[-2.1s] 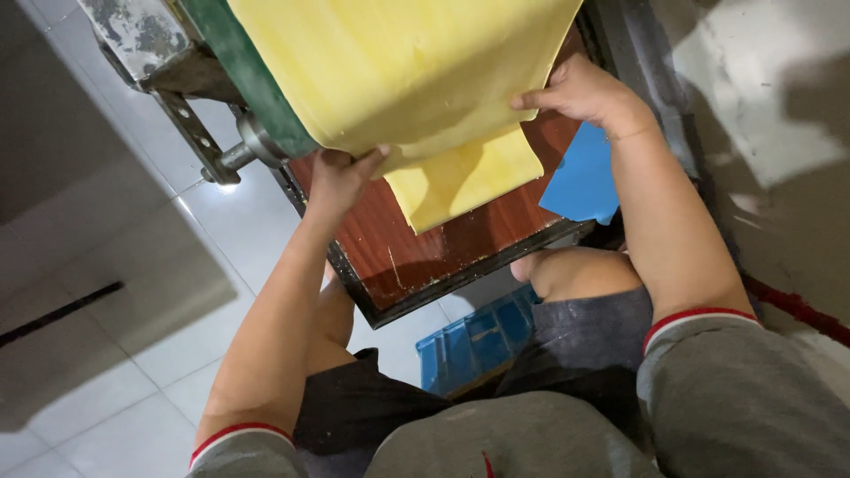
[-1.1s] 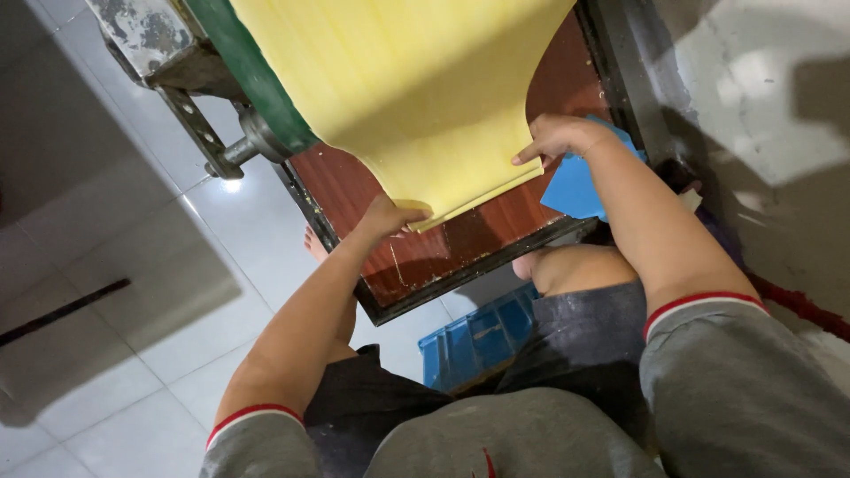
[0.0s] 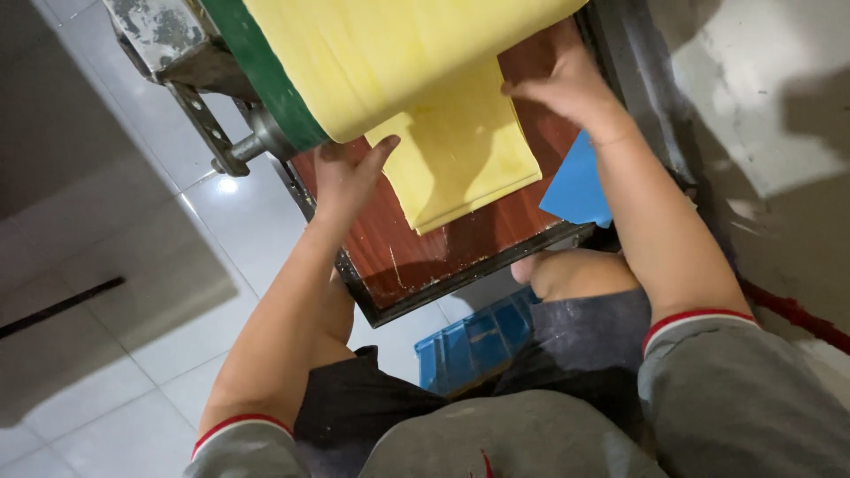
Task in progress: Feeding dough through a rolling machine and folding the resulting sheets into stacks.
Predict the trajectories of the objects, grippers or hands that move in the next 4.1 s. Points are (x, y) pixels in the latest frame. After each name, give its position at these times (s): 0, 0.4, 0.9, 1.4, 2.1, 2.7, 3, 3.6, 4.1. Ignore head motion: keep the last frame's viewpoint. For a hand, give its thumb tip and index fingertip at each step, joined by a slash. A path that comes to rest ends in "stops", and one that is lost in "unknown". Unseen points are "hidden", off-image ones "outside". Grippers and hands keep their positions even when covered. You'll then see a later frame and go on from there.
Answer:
yellow folded dough sheet: (438, 106) (431, 103) (435, 114) (440, 123) (442, 125) (438, 114) (457, 134) (454, 152) (457, 158)
left hand: (396, 138)/(373, 113) (392, 144)/(389, 152) (389, 146)/(378, 148) (422, 205)/(410, 188) (435, 231)/(406, 232) (393, 157)/(361, 146) (405, 157)/(397, 148) (417, 192)/(393, 199) (418, 173)/(388, 180)
right hand: (503, 90)/(547, 67) (522, 61)/(525, 44) (521, 99)/(510, 71) (511, 157)/(542, 157) (514, 184)/(535, 172) (526, 71)/(547, 1) (515, 96)/(514, 75) (510, 157)/(536, 140) (478, 140)/(497, 119)

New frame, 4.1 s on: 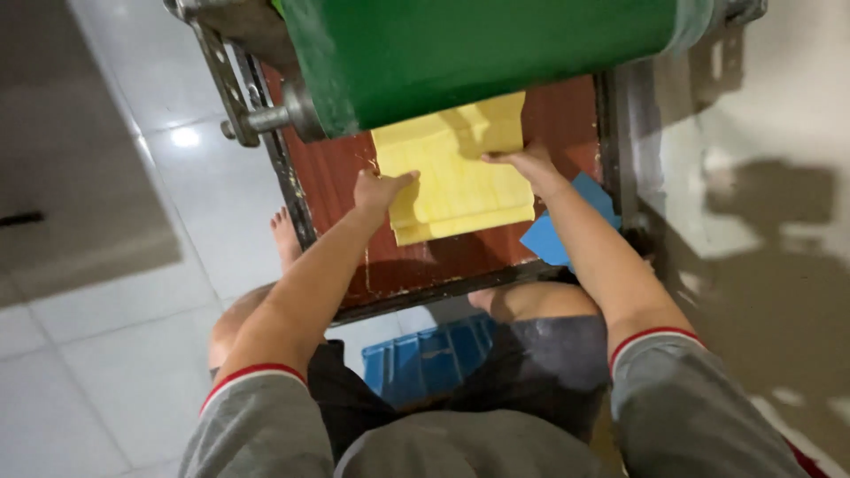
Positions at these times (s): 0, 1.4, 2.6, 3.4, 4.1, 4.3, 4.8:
yellow folded dough sheet: (454, 170) (467, 218) hidden hidden hidden hidden hidden
left hand: (413, 175)/(379, 175) (419, 199)/(398, 194) unknown
right hand: (481, 157)/(501, 142) (508, 180)/(521, 176) unknown

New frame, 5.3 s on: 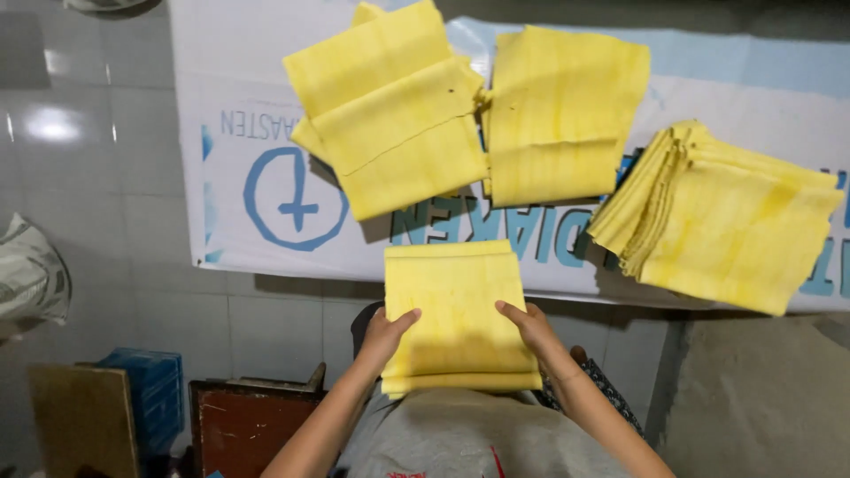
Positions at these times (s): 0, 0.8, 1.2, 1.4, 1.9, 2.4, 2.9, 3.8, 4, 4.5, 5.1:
yellow folded dough sheet: (457, 316) (233, 215) (265, 201) (264, 198) (273, 200) stops
yellow folded dough stack with ragged edge: (560, 117) (560, 117) (560, 117) (560, 117) (560, 117) (566, 109) (572, 104) (695, 109) (833, 108) outside outside
left hand: (424, 309)/(405, 314) (210, 248)/(197, 249) (249, 221)/(226, 223) (260, 243)/(222, 234) (488, 222)/(484, 212) (545, 114)/(494, 119) (561, 88)/(517, 107) (695, 48)/(641, 61) outside/(842, 34) outside (604, 209)/(615, 195)
right hand: (501, 304)/(514, 313) (267, 210)/(295, 194) (326, 232)/(323, 193) (352, 261)/(356, 233) (583, 205)/(586, 191) (634, 69)/(657, 100) (633, 72)/(633, 109) (796, 104)/(808, 106) outside outside outside

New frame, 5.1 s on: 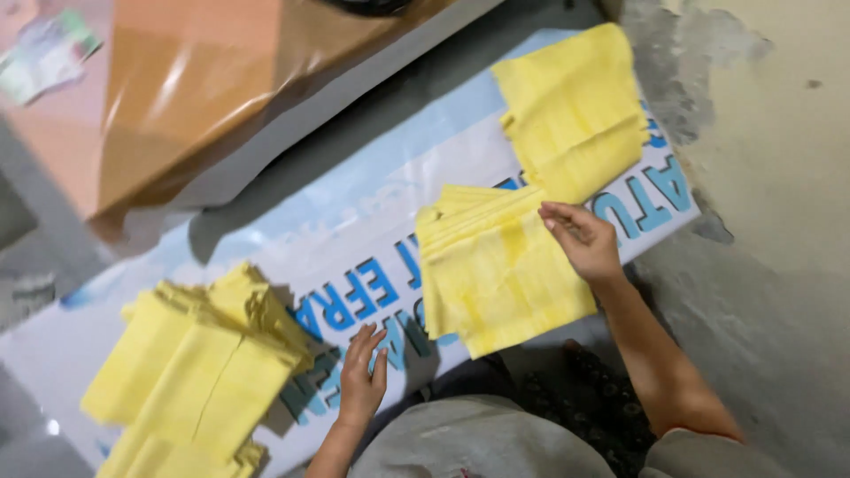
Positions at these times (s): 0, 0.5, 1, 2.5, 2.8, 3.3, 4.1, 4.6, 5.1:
yellow folded dough sheet: (179, 462) (179, 462) (178, 470) (356, 418) (294, 301) (320, 238) (324, 230) (333, 231) (333, 231)
left hand: (383, 351)/(384, 333) outside outside (317, 437)/(321, 416) (251, 352)/(239, 344) (329, 293)/(294, 285) (370, 372)/(352, 349) outside outside
right hand: (546, 225)/(544, 206) (337, 422)/(329, 413) (204, 475)/(232, 421) (382, 425)/(405, 396) (351, 320)/(366, 291) (348, 281)/(343, 236) (361, 301)/(346, 262) (399, 422)/(379, 405) (333, 453)/(323, 428)

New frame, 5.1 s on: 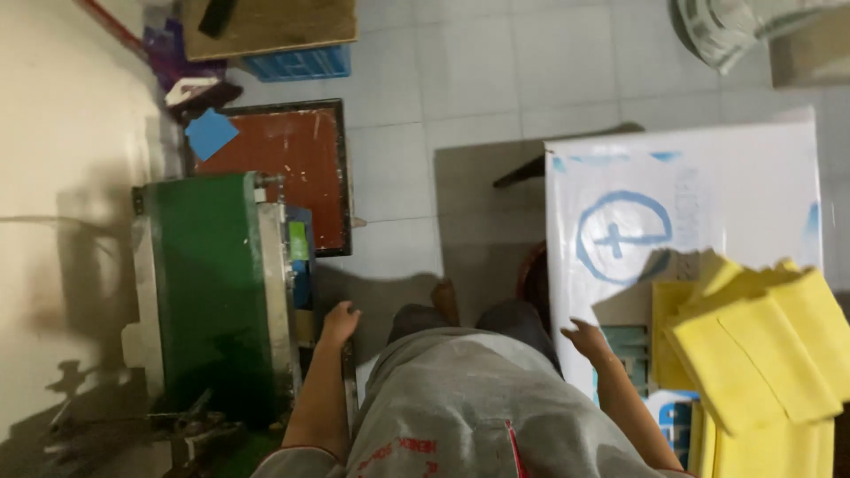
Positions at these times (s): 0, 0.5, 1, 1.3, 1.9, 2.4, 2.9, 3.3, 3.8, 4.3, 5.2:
black smartphone: (216, 15) (216, 15) (216, 15) (216, 15) (216, 15) (216, 15) outside outside outside outside outside
left hand: (362, 311)/(350, 303) (356, 265)/(347, 263) (338, 196)/(332, 201) (320, 196)/(317, 212) (270, 132)/(277, 144) (258, 89)/(270, 96) (302, 98)/(312, 109) (312, 103)/(318, 112) (293, 102)/(304, 110) (285, 61)/(298, 78) (295, 93)/(315, 118)
right hand: (558, 330)/(570, 318) (576, 256)/(577, 243) (503, 48)/(509, 34) (406, 2)/(415, 1) outside outside outside (210, 0)/outside outside outside (207, 97)/(194, 96)

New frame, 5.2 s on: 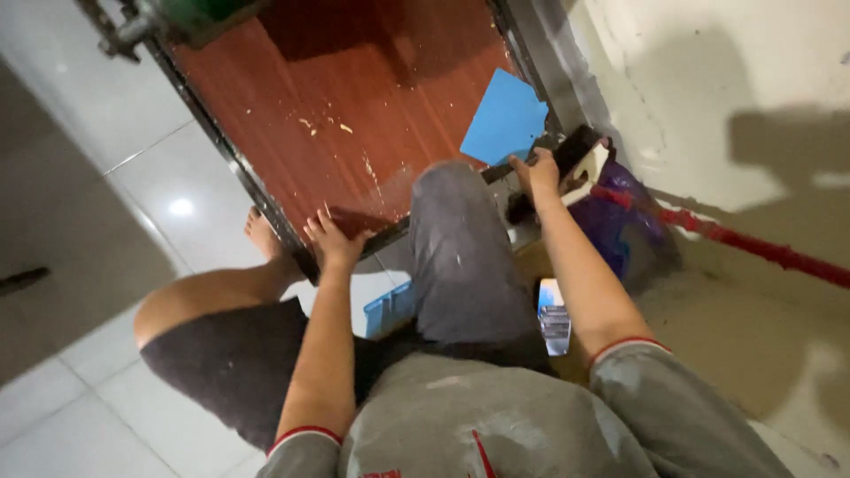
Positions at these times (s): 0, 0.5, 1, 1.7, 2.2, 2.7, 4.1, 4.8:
blue plastic scraper: (505, 119) (495, 107) (490, 52) (361, 89) (325, 105) (288, 120) (396, 161) (438, 147)
left hand: (368, 232)/(316, 209) (360, 156)/(295, 140) (395, 98)/(361, 65) (353, 168)/(303, 144) (353, 170)/(304, 147) (352, 169)/(294, 150) (357, 178)/(302, 150) (415, 185)/(379, 149)
right hand: (509, 154)/(535, 146) (489, 137)/(538, 120) (496, 78)/(505, 69) (401, 106)/(393, 100) (362, 74)/(357, 74) (320, 101)/(300, 103) (419, 171)/(398, 157) (452, 159)/(457, 152)

